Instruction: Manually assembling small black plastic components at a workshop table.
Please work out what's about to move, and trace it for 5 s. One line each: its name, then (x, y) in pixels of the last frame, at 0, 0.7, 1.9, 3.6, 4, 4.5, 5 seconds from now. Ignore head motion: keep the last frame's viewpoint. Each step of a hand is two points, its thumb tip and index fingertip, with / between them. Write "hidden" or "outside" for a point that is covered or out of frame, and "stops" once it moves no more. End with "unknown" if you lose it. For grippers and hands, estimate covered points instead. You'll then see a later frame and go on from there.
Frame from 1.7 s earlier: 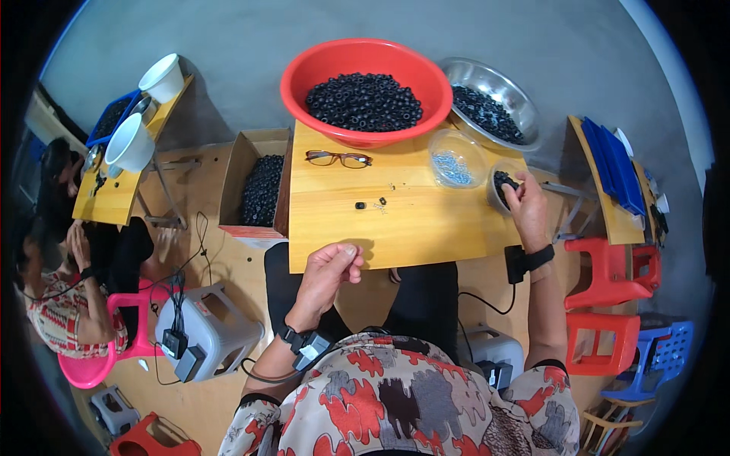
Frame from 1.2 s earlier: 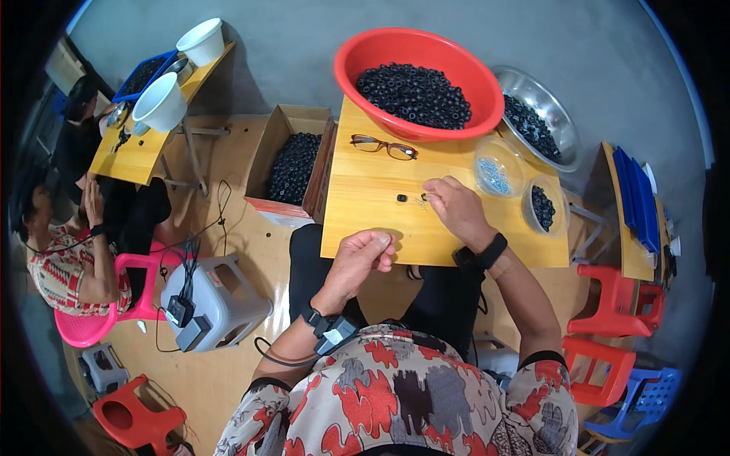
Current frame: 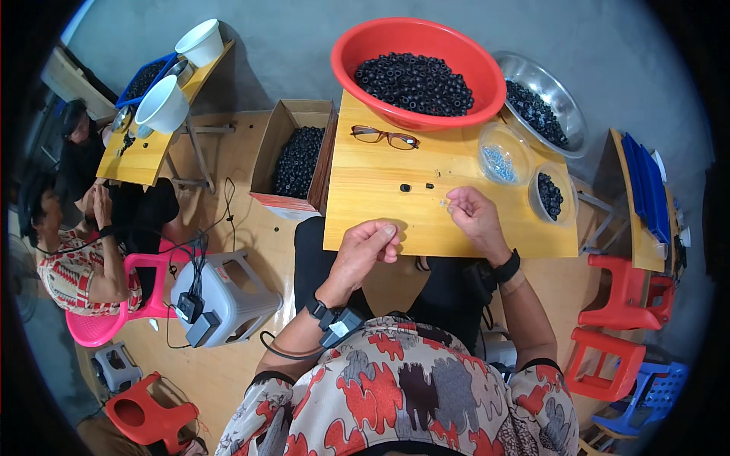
round black plastic ring: (405, 187) (405, 187) (405, 187) (391, 233) (396, 245) stops
tiny metal spring: (446, 204) (428, 231) hidden hidden hidden hidden hidden
left hand: (390, 226)/(399, 232) (420, 230)/(426, 225) (401, 218)/(408, 212) (387, 226)/(396, 221) (391, 244)/(403, 229) (394, 253)/(402, 233) (398, 258)/(401, 236)
right hand: (450, 208)/(449, 199) (430, 229)/(429, 219) (444, 169)/(439, 163) (404, 230)/(399, 219) (417, 232)/(412, 223) (421, 241)/(417, 232) (416, 253)/(408, 243)

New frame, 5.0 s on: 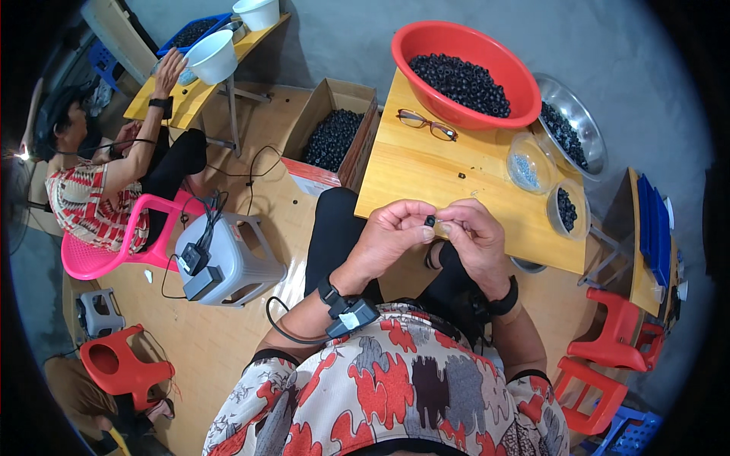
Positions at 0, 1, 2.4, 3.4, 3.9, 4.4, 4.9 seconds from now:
small black plastic insert: (461, 176) (461, 176) (441, 220) (436, 229) (437, 224) (440, 222) hidden
left hand: (430, 229)/(435, 211) (427, 237)/(431, 221) (436, 241)/(432, 223) (436, 244)/(436, 231) (434, 238)/(437, 223) (430, 231)/(436, 218) (428, 226)/(432, 217)
right hand: (447, 228)/(442, 216) (489, 202)/(487, 196) (449, 226)/(444, 213) (441, 231)/(439, 224) (444, 226)/(442, 218) stops

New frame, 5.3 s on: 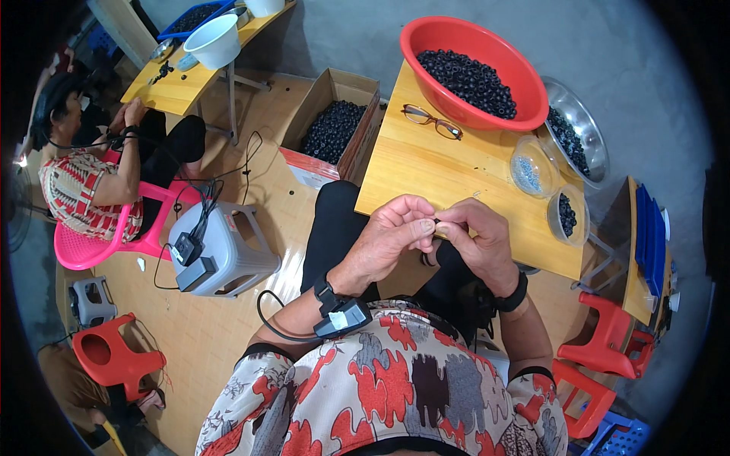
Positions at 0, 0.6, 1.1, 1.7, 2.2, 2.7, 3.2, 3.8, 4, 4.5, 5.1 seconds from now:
round black plastic ring: (436, 222) (438, 217) (439, 227) (440, 229) (437, 229) (439, 234) (439, 232) (438, 227) (439, 229) (443, 236) (444, 240)
left hand: (427, 221)/(432, 212) (429, 216)/(429, 201) (428, 210)/(441, 226) (434, 220)/(443, 232) (428, 220)/(430, 242) (436, 225)/(440, 241) (435, 223)/(443, 235) (435, 220)/(442, 229) (436, 221)/(442, 231) (435, 233)/(442, 246) (435, 235)/(442, 249)
right hand: (442, 226)/(443, 218) (429, 234)/(445, 212) (432, 234)/(452, 216) (432, 243)/(455, 224) (431, 240)/(451, 228) (434, 243)/(448, 230) (436, 242)/(444, 216) (433, 241)/(445, 212) (435, 242)/(453, 223) (435, 247)/(459, 235) (431, 251)/(458, 240)

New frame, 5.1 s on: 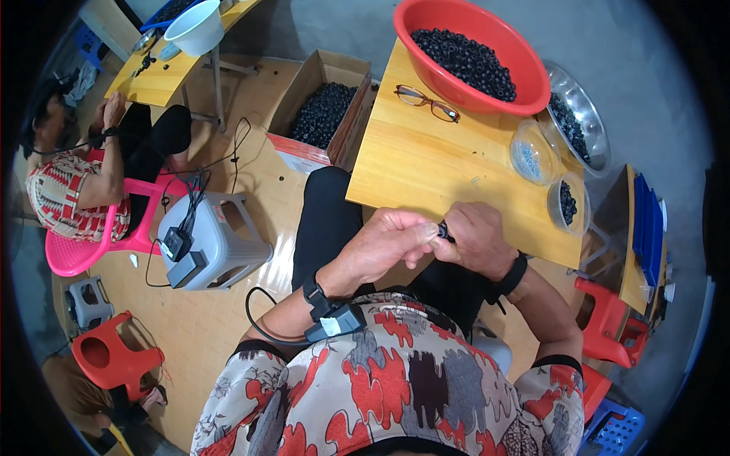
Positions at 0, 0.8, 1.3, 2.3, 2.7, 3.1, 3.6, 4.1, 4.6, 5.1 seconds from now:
round black plastic ring: (441, 230) (441, 225) (439, 222) (438, 220) (431, 218) (435, 225) (440, 227) (442, 233) (439, 233) (435, 233)
left hand: (433, 226)/(440, 240) (433, 221)/(443, 229) (432, 220)/(442, 222) (431, 217)/(440, 225) (424, 212)/(437, 215) (430, 217)/(441, 222) (431, 220)/(441, 230) (437, 233)/(450, 235) (434, 229)/(444, 240) (428, 229)/(435, 239)
right hand: (429, 242)/(456, 230) (434, 239)/(441, 210) (455, 210)/(441, 202) (447, 220)/(431, 208) (434, 235)/(457, 202) (426, 244)/(451, 219) (431, 237)/(459, 225) (434, 244)/(459, 231) (430, 244)/(449, 231) (431, 241)/(440, 223)

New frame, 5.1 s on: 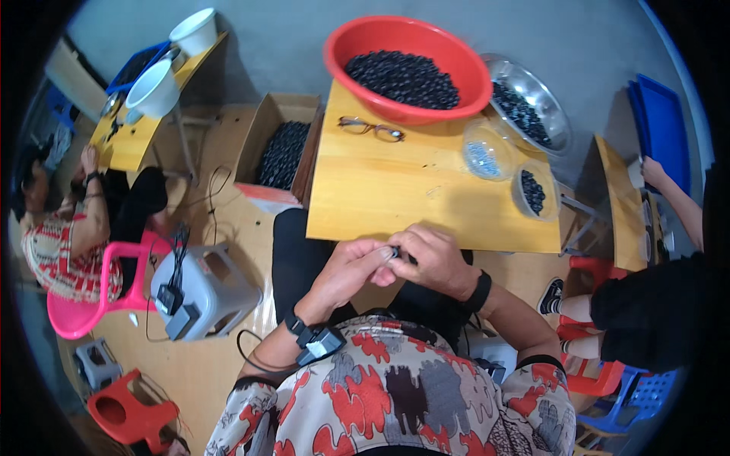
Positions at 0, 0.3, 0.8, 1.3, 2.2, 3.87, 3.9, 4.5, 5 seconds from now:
round black plastic ring: (395, 252) (461, 214) hidden hidden hidden hidden hidden hidden hidden
left hand: (388, 250)/(397, 258) (386, 248)/(394, 250) (378, 239)/(387, 242) (375, 238)/(384, 242) (368, 237)/(379, 241) outside/(599, 384) outside/(606, 398) outside outside
right hand: (392, 260)/(397, 242) (454, 223)/(461, 211) (531, 183)/(536, 171) (435, 199)/(435, 190) (440, 155)/(432, 153) (410, 287)/(405, 278) (411, 290)/(407, 280) (401, 313)/(399, 305) (395, 318)/(392, 308)

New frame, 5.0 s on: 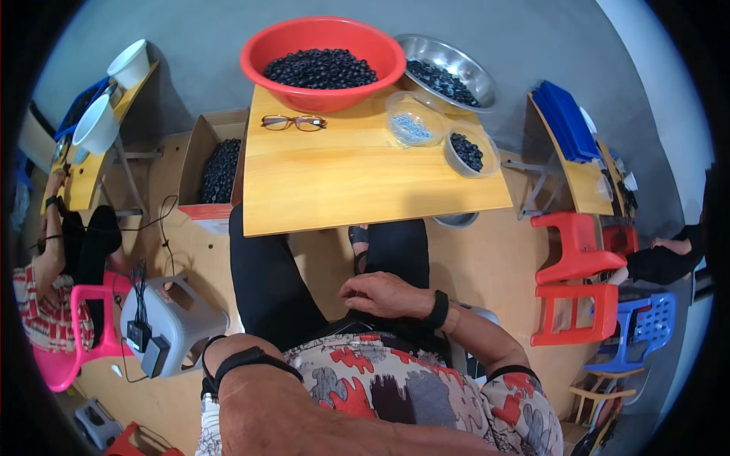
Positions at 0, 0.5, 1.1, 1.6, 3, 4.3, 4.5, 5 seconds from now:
handful of black plastic parts: hidden hidden hidden hidden (425, 92) (345, 157) (344, 152) (354, 155)
left hand: outside outside/(563, 452) (343, 187)/(346, 194) (344, 184)/(354, 189) (339, 172)/(354, 174) (311, 169)/(326, 168) stops
right hand: (350, 304)/(346, 296) (372, 283)/(367, 273) (488, 104)/(485, 103) (426, 94)/(421, 93) (416, 84)/(418, 94) (343, 168)/(348, 159) (344, 162)/(344, 152) (379, 150)/(373, 143)

